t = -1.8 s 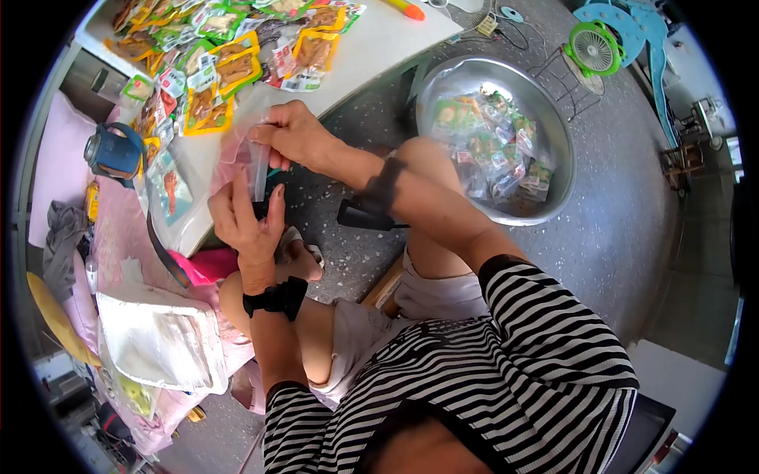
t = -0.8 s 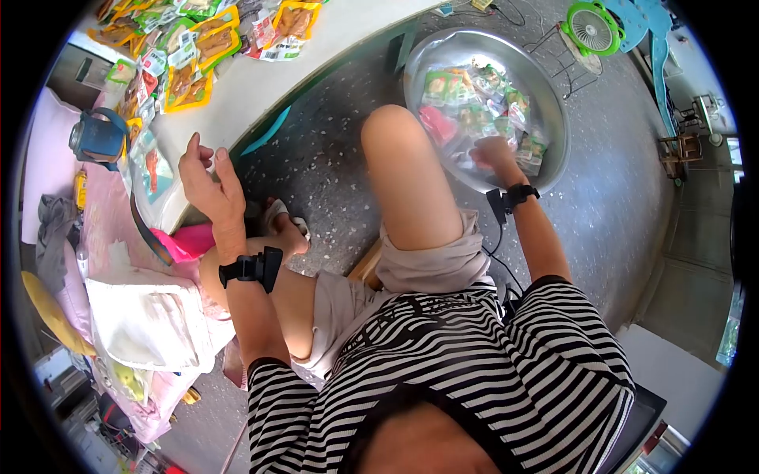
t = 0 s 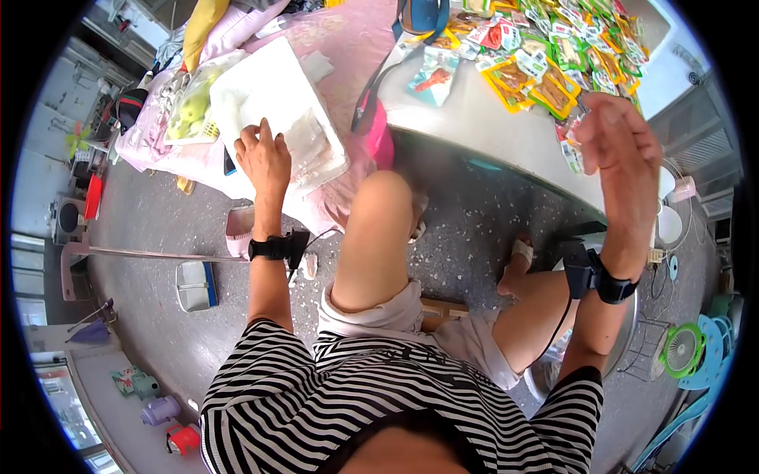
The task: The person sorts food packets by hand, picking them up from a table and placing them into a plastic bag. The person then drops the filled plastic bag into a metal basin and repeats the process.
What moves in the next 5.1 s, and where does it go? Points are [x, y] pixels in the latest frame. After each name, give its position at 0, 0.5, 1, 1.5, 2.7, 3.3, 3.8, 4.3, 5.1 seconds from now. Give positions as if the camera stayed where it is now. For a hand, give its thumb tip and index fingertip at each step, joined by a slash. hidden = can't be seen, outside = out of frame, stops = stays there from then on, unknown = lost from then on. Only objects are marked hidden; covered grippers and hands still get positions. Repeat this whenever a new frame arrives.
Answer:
clear plastic bag: hidden hidden [289, 143] [298, 96] [502, 117] [514, 125] [507, 124] [499, 116] [496, 116]
yellow-edged snack packet: [591, 153] [591, 153] [591, 153] [591, 153] [591, 153] [591, 153] [592, 152] [603, 157] [515, 151]
left hand: [275, 138]/[266, 121] [272, 138]/[268, 139] [276, 130]/[265, 125] [296, 113]/[295, 111] [489, 119]/[487, 117] [498, 156]/[509, 137] [500, 156]/[504, 148] [503, 142]/[503, 139] [510, 152]/[520, 136]
right hand: [612, 106]/[584, 99] [497, 137]/[489, 142] [504, 148]/[497, 155] [505, 147]/[497, 154] [514, 152]/[525, 162] [531, 140]/[531, 135] [589, 163]/[599, 179] [616, 173]/[617, 177] [539, 154]/[539, 154]

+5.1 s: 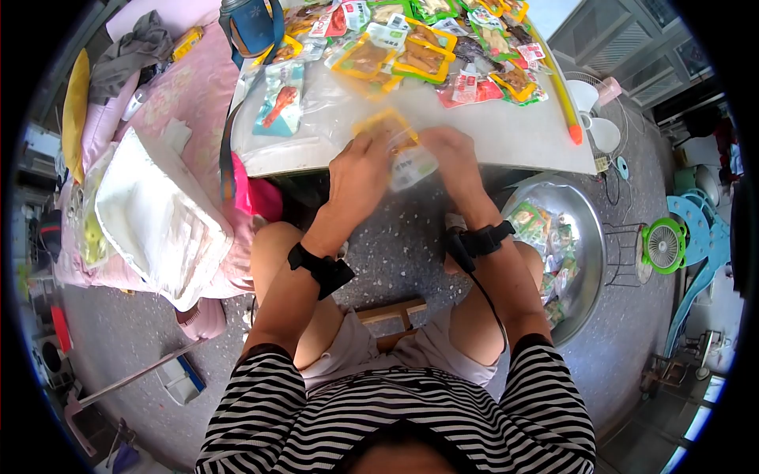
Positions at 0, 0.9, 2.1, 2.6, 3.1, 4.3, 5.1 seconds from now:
clear plastic bag: [350, 121] [338, 119] [345, 109] [352, 113] [357, 117] [334, 114] [330, 117]
yellow-edged snack packet: [393, 145] [345, 115] [346, 106] [349, 110] [351, 110] [332, 106] [328, 107]
yellow-edged snack packet: [422, 59] [422, 59] [422, 59] [482, 137] [499, 150] [393, 152] [375, 143]
left hand: [382, 155]/[388, 131] [378, 154]/[385, 131] [377, 164]/[378, 152] [370, 163]/[373, 155] [377, 161]/[372, 159] [362, 153]/[363, 138] [357, 155]/[356, 137]
right hand: [420, 139]/[421, 138] [402, 138]/[394, 129] [447, 78]/[441, 73] [513, 111]/[514, 109] [490, 165]/[519, 159] [401, 152]/[389, 131] [408, 151]/[407, 143]

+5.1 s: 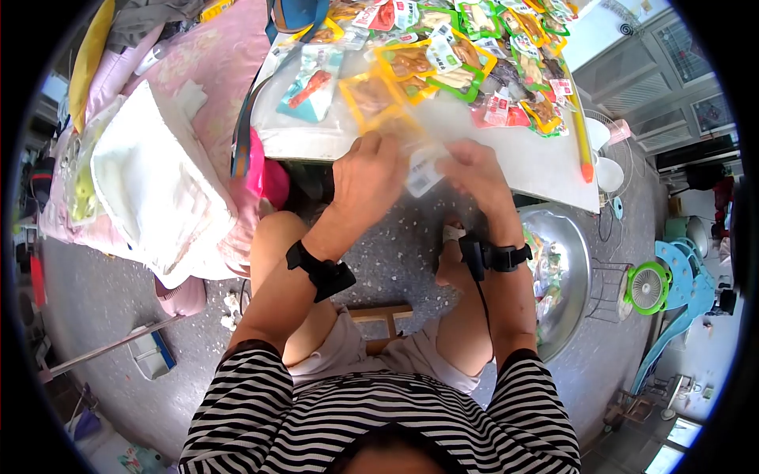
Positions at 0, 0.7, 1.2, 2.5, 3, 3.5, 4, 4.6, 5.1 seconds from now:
yellow-edged snack packet: [370, 102] [345, 108] [347, 106] [353, 110] [353, 108] [347, 110] [348, 114] [352, 111] [357, 112]
yellow-edged snack packet: [407, 148] [371, 103] [367, 102] [376, 104] [375, 103] [371, 96] [364, 105] stops
yellow-edged snack packet: [415, 59] [415, 59] [415, 60] [466, 145] [425, 190] [396, 132] [374, 106] stops
left hand: [392, 157]/[395, 139] [395, 162]/[395, 150] [384, 164]/[381, 160] [390, 154]/[389, 149] [388, 149]/[394, 134] [395, 152]/[400, 136] [395, 158]/[402, 139] [396, 166]/[399, 139] [387, 179]/[397, 150]
right hand: [439, 162]/[438, 153] [396, 151]/[378, 141] [412, 81]/[407, 76] [497, 135]/[487, 139] [440, 170]/[437, 179] [439, 142]/[425, 134] [416, 141]/[411, 134] [405, 146]/[392, 144] [437, 119]/[443, 116]

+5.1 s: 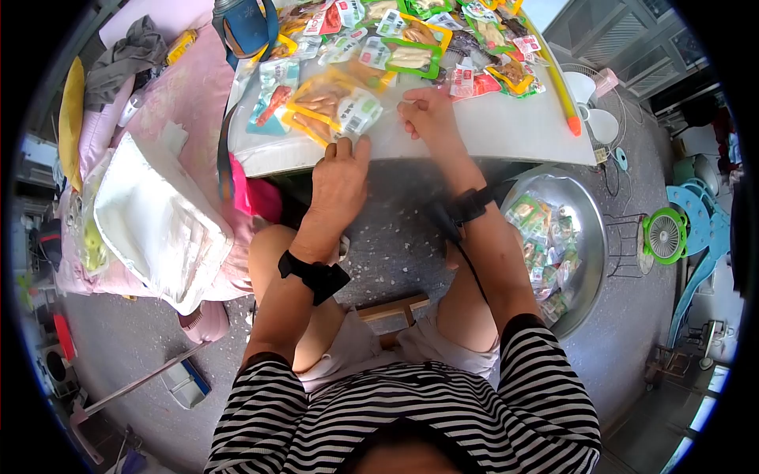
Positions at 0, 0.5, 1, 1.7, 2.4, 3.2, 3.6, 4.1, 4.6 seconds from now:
clear plastic bag: [332, 109] [355, 115] [557, 205] [533, 276] hidden hidden hidden hidden hidden
yellow-edged snack packet: [320, 116] [346, 119] [551, 215] [529, 270] hidden hidden hidden hidden hidden
yellow-edged snack packet: [331, 107] [351, 114] [551, 212] [531, 272] hidden hidden hidden hidden hidden
yellow-edged snack packet: [338, 103] [357, 109] [553, 210] [532, 273] hidden hidden hidden hidden hidden
clear plastic bag: hidden hidden hidden hidden hidden [237, 125] [367, 102] [379, 120] [367, 111]
left hand: [361, 173]/[363, 143] [377, 163]/[383, 149] [391, 169]/[388, 147] [401, 169]/[396, 153] [181, 166]/[174, 151] [247, 160]/[245, 157] [373, 131]/[358, 118] [380, 146]/[375, 147] [351, 128]/[345, 131]
right hand: [397, 104]/[405, 100] [394, 128]/[390, 141] [610, 183]/[597, 193] [530, 300]/[528, 296] [410, 90]/[378, 93] [367, 130]/[357, 138] [388, 117]/[383, 126] [373, 113]/[382, 128] [400, 131]/[409, 134]

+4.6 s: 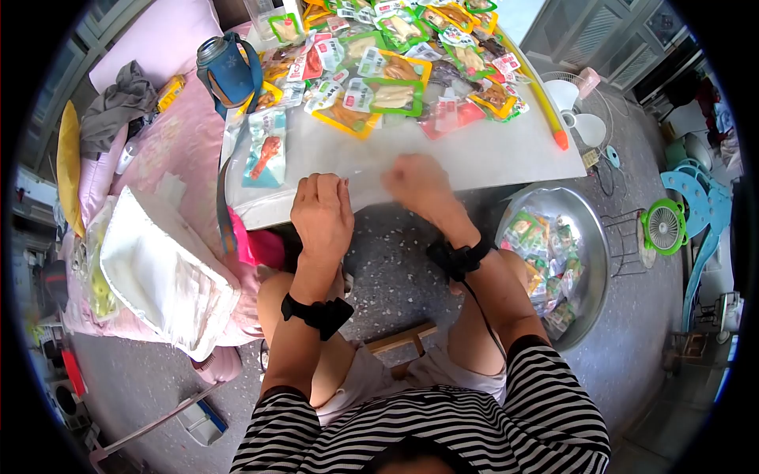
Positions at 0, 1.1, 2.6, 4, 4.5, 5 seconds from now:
clear plastic bag: [356, 160] [350, 167] [330, 168] [333, 168] [314, 173] [333, 158]
green-edged snack packet: [387, 96] [387, 97] [410, 161] [405, 191] [358, 187] [371, 164]
left hand: [342, 181]/[336, 184] [367, 197]/[363, 202] [357, 194]/[353, 198] [357, 187]/[357, 179] [357, 191]/[359, 176] [334, 183]/[336, 164]
right hand: [390, 175]/[398, 176] [390, 140]/[392, 104] [432, 160]/[445, 146] [423, 175]/[417, 181] [386, 199]/[384, 203] [390, 172]/[383, 174]

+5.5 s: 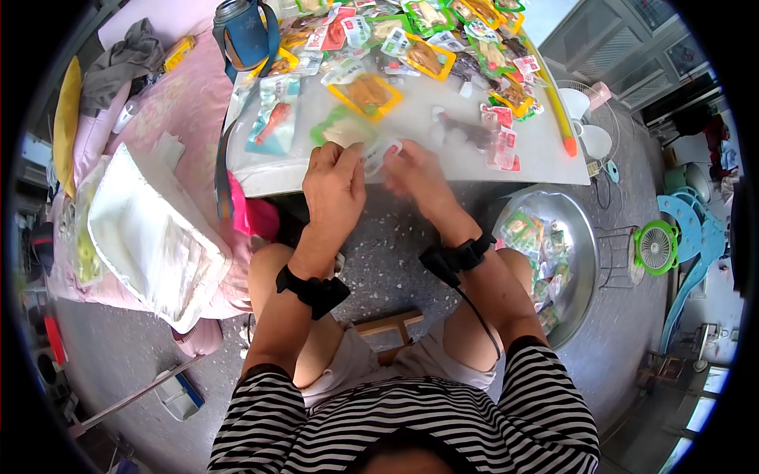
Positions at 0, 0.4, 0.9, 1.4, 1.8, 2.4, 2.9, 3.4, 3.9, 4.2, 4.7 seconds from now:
clear plastic bag: [347, 136] [352, 137] [364, 143] [349, 137] [342, 133] stops
green-edged snack packet: [350, 135] [353, 136] [366, 145] [345, 128] [337, 126] stops
green-edged snack packet: [493, 56] [493, 56] [493, 56] [493, 56] [493, 56] [493, 55] [507, 54] [438, 146] [412, 124] [424, 117] [454, 141]
left hand: [356, 165]/[362, 150] [362, 170]/[370, 155] [360, 178]/[371, 155] [364, 191]/[378, 168] [362, 192]/[375, 164] [358, 187]/[361, 169] [359, 182]/[362, 168] [358, 175]/[362, 166] [361, 175]/[361, 174] stops
right hand: [388, 156]/[381, 155] [408, 147]/[412, 125] [406, 165]/[422, 139] [378, 142]/[403, 137] [359, 142]/[394, 131] [506, 63]/[508, 64] [522, 59]/[522, 58] [429, 127]/[433, 116] [409, 161]/[423, 121] [426, 133]/[432, 114] [481, 128]/[474, 126]

